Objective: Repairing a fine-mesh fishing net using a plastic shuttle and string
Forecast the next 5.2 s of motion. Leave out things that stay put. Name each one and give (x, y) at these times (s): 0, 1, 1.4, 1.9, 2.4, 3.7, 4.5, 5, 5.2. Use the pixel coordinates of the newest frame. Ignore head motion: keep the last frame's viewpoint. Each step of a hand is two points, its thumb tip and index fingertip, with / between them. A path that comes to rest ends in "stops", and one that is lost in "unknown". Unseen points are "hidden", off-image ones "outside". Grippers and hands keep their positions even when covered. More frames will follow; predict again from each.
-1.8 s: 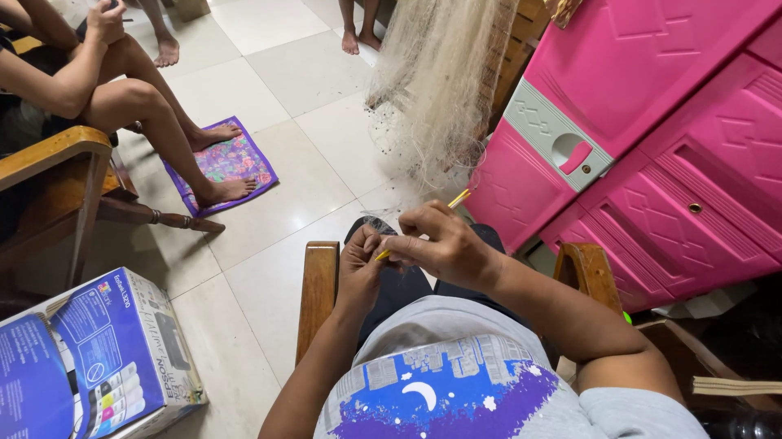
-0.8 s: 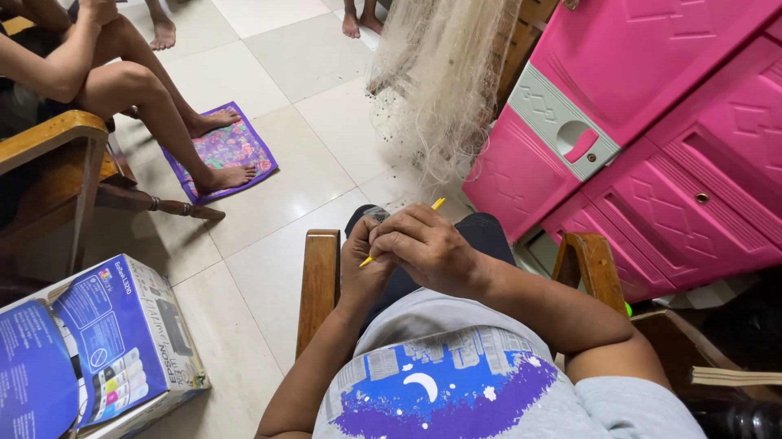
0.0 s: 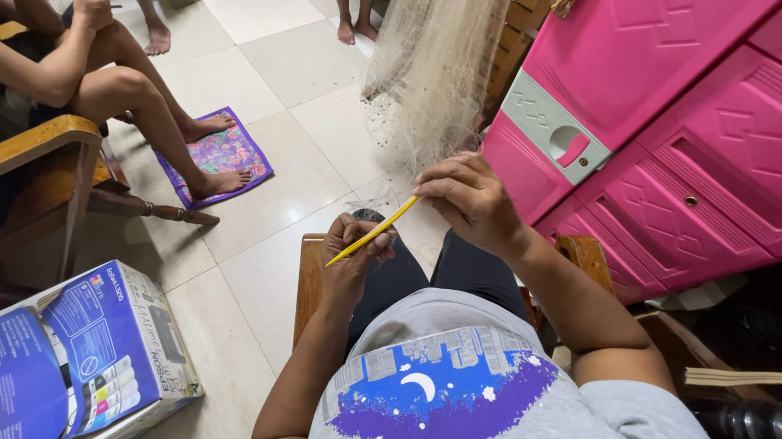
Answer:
yellow plastic netting shuttle: (374, 232) (365, 235) (366, 238) (417, 206) (430, 209) (362, 243) (453, 246) (446, 272) (439, 281)
left hand: (385, 236)/(356, 240) (353, 236)/(340, 241) (358, 235)/(344, 241) (328, 237)/(337, 237) (339, 232)/(333, 235) (378, 236)/(350, 234) (383, 229)/(363, 240) (384, 233)/(365, 242) (386, 236)/(364, 242)
right hand: (422, 196)/(416, 193) (421, 187)/(414, 179) (398, 218)/(390, 218) (452, 197)/(446, 193) (471, 191)/(458, 194) (374, 252)/(362, 226) (447, 256)/(444, 218) (448, 273)/(431, 245) (434, 278)/(423, 272)

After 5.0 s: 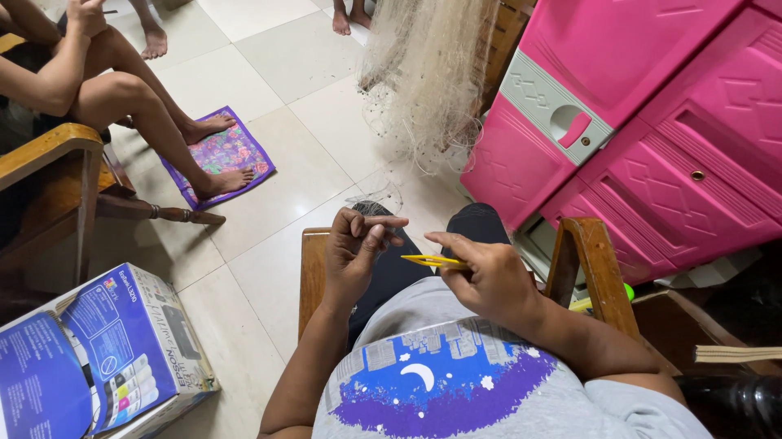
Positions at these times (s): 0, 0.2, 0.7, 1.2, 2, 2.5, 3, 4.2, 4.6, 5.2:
yellow plastic netting shuttle: (442, 262) (436, 271) (432, 267) (414, 244) (370, 197) (377, 191) (370, 208) (407, 227) stops
white fine-mesh fishing net: (425, 83) (427, 84) (429, 80) (424, 65) (412, 75) (408, 73) (411, 70) (419, 80) (415, 82) (416, 88)
left hand: (378, 226)/(359, 235) (381, 228)/(359, 235) (364, 223)/(346, 226) (341, 203)/(350, 197) (324, 232)/(311, 211) (321, 234)/(319, 218) (322, 233)/(330, 229) (362, 216)/(391, 209) (374, 222)/(379, 225) (361, 232)/(356, 226)
right hand: (444, 262)/(425, 235) (431, 268)/(418, 263) (421, 260)/(414, 260) (411, 249)/(398, 224) (379, 190)/(366, 194) (374, 190)/(369, 195) (371, 212)/(369, 204) (372, 224)/(370, 223) (382, 222)/(381, 221) (378, 226)/(376, 226)

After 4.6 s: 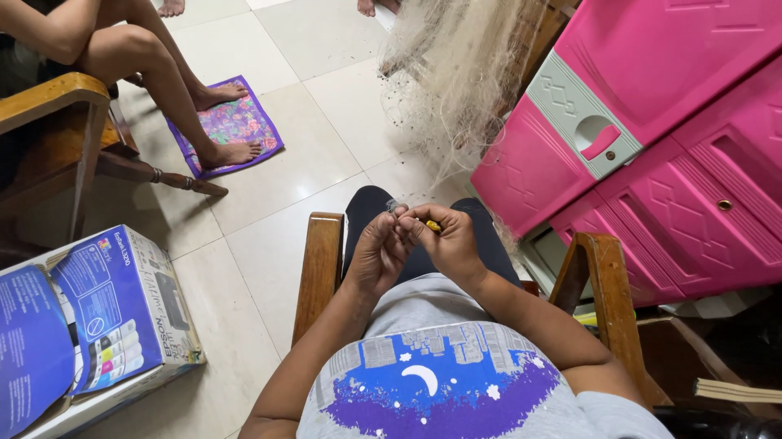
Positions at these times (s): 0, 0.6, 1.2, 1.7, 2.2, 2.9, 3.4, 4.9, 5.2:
yellow plastic netting shuttle: (431, 226) (427, 225) (403, 182) (377, 189) (383, 206) (344, 282) (342, 324) (392, 237) (393, 224)
white fine-mesh fishing net: (452, 76) (452, 82) (447, 91) (449, 96) (451, 99) (452, 85) stops
left hand: (389, 216)/(394, 220) (374, 225)/(369, 219) (356, 230)/(357, 224) (353, 232)/(361, 222) (347, 235)/(361, 220) (322, 223)/(333, 214) (330, 220)/(332, 213) (349, 206)/(332, 212) (345, 206)/(328, 215)
right hand: (399, 218)/(398, 217) (394, 222)/(393, 222) (391, 187)/(396, 199) (369, 206)/(382, 216) (381, 216)/(375, 225) (335, 306)/(328, 296) (340, 325)/(334, 326) (393, 236)/(385, 232) (397, 225)/(388, 219)

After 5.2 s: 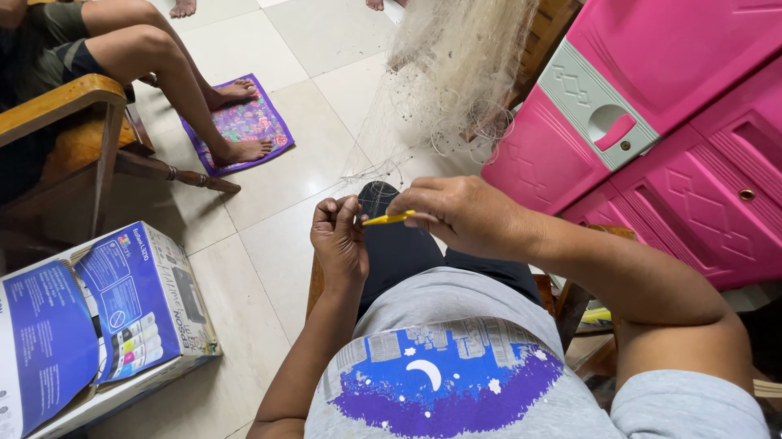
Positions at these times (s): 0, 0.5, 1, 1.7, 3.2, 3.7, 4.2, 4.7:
yellow plastic netting shuttle: (398, 217) (399, 119) (378, 129) (375, 145) (373, 176) (362, 247) (447, 292) (447, 262)
left hand: (353, 200)/(335, 210) (354, 203)/(338, 216) (359, 205)/(340, 218) (359, 213)/(338, 224) (351, 223)/(325, 229) (354, 220)/(326, 233) (362, 213)/(337, 227) (365, 216)/(340, 231)
right hand: (403, 218)/(394, 213) (378, 147)/(387, 157) (370, 159)/(374, 168) (378, 170)/(372, 176) (368, 248)/(350, 235) (359, 307)/(354, 315) (480, 326)/(470, 333) (415, 268)/(400, 257)

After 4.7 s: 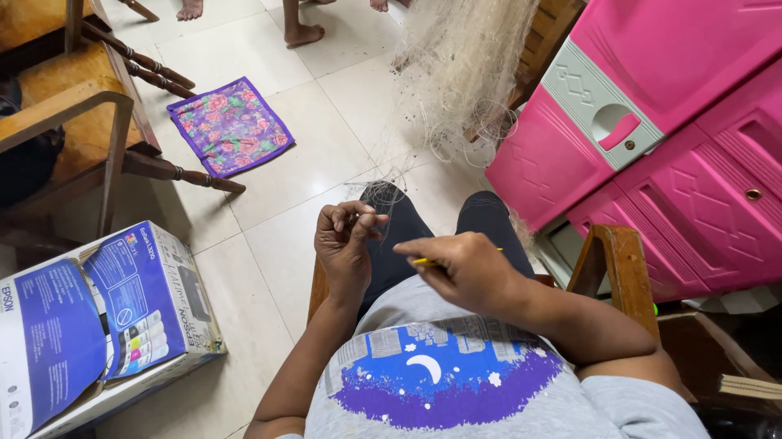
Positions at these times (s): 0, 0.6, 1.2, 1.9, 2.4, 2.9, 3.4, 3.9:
yellow plastic netting shuttle: (447, 259) (435, 268) (434, 274) (421, 200) (411, 203) (422, 213) (446, 266) (430, 214)
left hand: (367, 213)/(342, 228) (371, 220)/(345, 233) (375, 231)/(355, 243) (378, 234)/(354, 243) (377, 236)/(351, 241) (370, 237)/(345, 236) (368, 247)/(344, 242) (388, 251)/(361, 248)
right hand: (415, 265)/(400, 253) (391, 277)/(377, 268) (393, 289)/(379, 281) (384, 206)/(382, 207) (389, 203)/(386, 215) (396, 216)/(389, 211) (408, 278)/(389, 271) (394, 216)/(392, 218)

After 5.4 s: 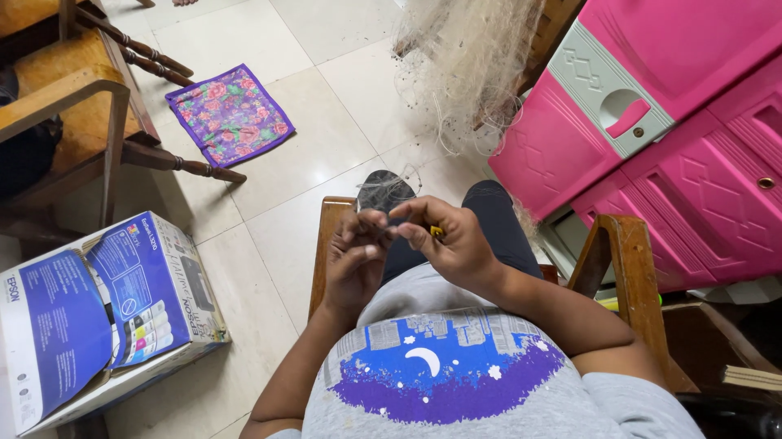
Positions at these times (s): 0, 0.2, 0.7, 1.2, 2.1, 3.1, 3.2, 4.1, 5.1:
yellow plastic netting shuttle: (435, 230) (441, 266) (429, 300) (406, 243) (407, 236) (412, 243) (409, 250) (547, 242) (433, 263)
left hand: (376, 248)/(348, 241) (353, 242)/(322, 236) (378, 244)/(348, 241) (383, 243)/(362, 236) (371, 230)/(377, 249) (339, 225)/(385, 250) (336, 229)/(385, 250) (377, 232)/(365, 242) (362, 217)/(338, 213)
right hand: (401, 227)/(397, 220) (410, 265)/(399, 256) (398, 311)/(368, 294) (405, 234)/(392, 237) (406, 232)/(402, 230) (412, 247)/(419, 236) (404, 252)/(405, 241) (578, 251)/(570, 248) (442, 266)/(435, 270)

